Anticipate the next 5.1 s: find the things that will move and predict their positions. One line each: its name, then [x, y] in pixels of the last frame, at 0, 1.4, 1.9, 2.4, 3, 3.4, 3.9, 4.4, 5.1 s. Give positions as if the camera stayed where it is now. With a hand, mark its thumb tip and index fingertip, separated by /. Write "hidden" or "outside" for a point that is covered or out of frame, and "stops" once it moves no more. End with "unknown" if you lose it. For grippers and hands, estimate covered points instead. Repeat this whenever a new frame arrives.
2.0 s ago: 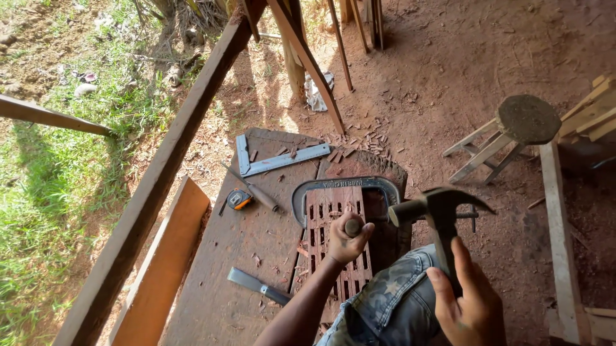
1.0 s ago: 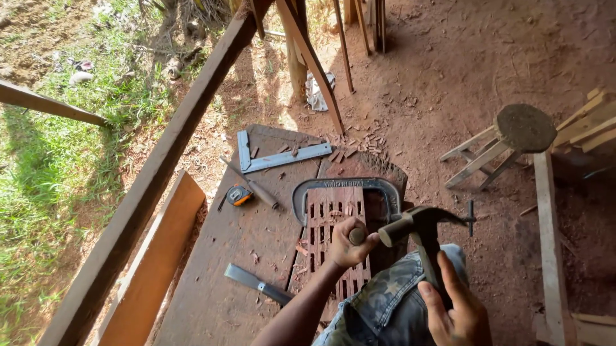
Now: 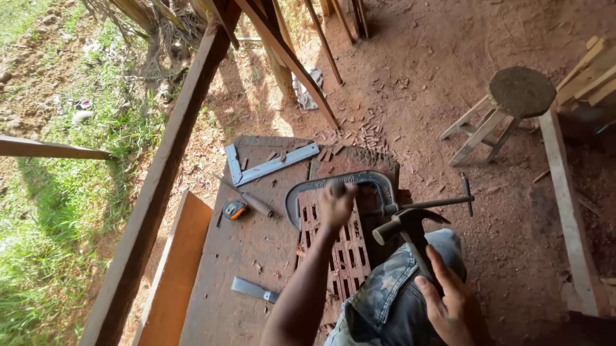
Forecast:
chisel with round wooden handle: [337, 192] [339, 215] [344, 214] [352, 214] [351, 217] [345, 217] [350, 219] [355, 219] [343, 221]
left hand: [355, 192]/[347, 200] [359, 209]/[348, 212] [363, 206]/[353, 208] [373, 217]/[359, 218] [372, 222]/[359, 222] [366, 222]/[354, 221] [372, 225]/[354, 224] [373, 228]/[362, 225] [363, 228]/[351, 225]

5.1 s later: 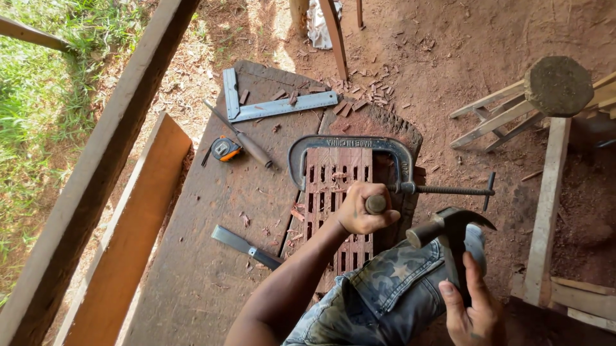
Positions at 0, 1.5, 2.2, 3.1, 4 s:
claw hammer: [454, 252] [539, 217] [450, 238] [459, 243] [461, 243]
chisel with round wooden handle: [373, 204] [375, 197] [377, 202] [381, 258] [343, 195]
left hand: [396, 216]/[380, 210] [394, 219]/[389, 210] [398, 215]/[391, 206] [401, 262]/[392, 253] [366, 194]/[358, 200]
right hand: [445, 282]/[466, 253] [476, 272]/[487, 251] [434, 269]/[458, 239] [444, 271]/[471, 241] [444, 272]/[471, 242]

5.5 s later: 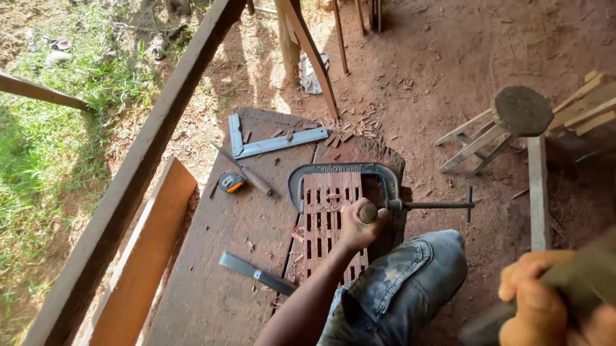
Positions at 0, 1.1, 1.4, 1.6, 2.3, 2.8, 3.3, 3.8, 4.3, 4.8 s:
claw hammer: [568, 284] [449, 232] [442, 233] [440, 234] [441, 236] [439, 237] [442, 238] stops
chisel with round wooden handle: [366, 213] [362, 184] [370, 262] [368, 263] [365, 260] [340, 202] [358, 185] [348, 193] [337, 184] [352, 244]
left hand: [385, 211]/[373, 216] [379, 178]/[376, 183] [382, 271]/[381, 258] [374, 277]/[378, 263] [381, 255]/[372, 248] [358, 196]/[350, 193] [374, 185]/[367, 175] [369, 184]/[360, 193] [359, 182]/[354, 189] [374, 235]/[366, 233]
right hand: [491, 275]/[506, 265] [435, 259]/[459, 231] [431, 261]/[455, 231] [427, 261]/[452, 230] [431, 261]/[454, 234] [432, 262]/[451, 234] [432, 264]/[454, 237] stops

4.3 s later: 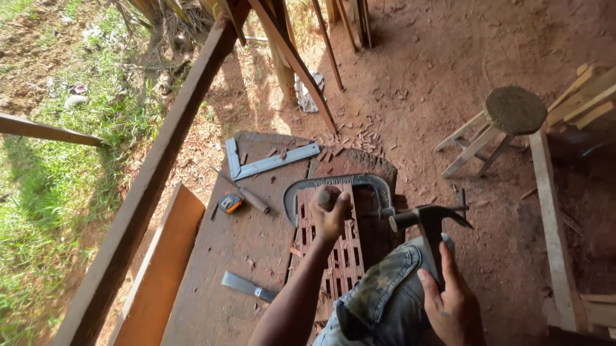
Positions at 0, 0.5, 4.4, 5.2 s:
claw hammer: [433, 242] [436, 243] hidden [376, 235]
chisel with round wooden handle: [326, 199] [344, 256] [360, 215] [349, 205]
left hand: [347, 195]/[344, 202] [364, 245]/[358, 245] [376, 215]/[366, 211] [365, 223]/[362, 216]

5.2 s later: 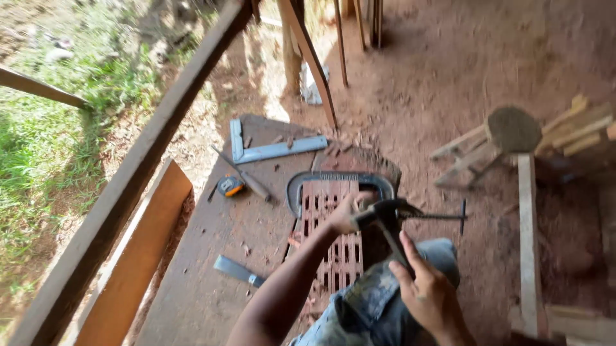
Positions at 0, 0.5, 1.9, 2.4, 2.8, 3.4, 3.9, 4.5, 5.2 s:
claw hammer: [393, 238] [441, 262] [432, 252] [426, 236] [383, 233] [380, 239] [387, 238] [453, 244] [450, 248]
chisel with round wooden handle: [362, 206] [365, 248] [338, 202] [346, 207] [346, 211] hidden hidden [369, 264] [356, 186]
left hand: [377, 225]/[373, 218] [385, 240]/[377, 238] [349, 193]/[346, 196] [366, 201]/[361, 207] [369, 209]/[362, 210] [380, 215]/[375, 210] [378, 219]/[374, 215] [389, 272]/[375, 279] [359, 178]/[361, 184]
right hand: [394, 270]/[405, 237] [426, 282]/[450, 259] [417, 278]/[441, 257] [416, 266]/[438, 240] [385, 265]/[390, 225] [387, 270]/[394, 234] [393, 268]/[405, 232] [441, 268]/[465, 244] [437, 272]/[461, 248]

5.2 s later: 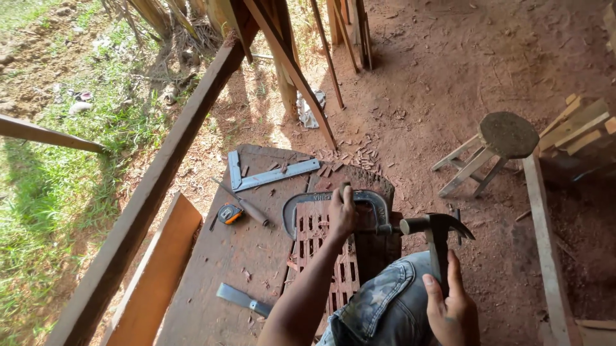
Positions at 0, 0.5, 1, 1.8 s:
claw hammer: [439, 252] [433, 261] [444, 266] [441, 263]
chisel with round wooden handle: [346, 197] [346, 213] [339, 197] [353, 203]
left hand: [347, 189]/[351, 195] [345, 205]/[354, 207] [341, 175]/[354, 186] [363, 205]/[359, 192]

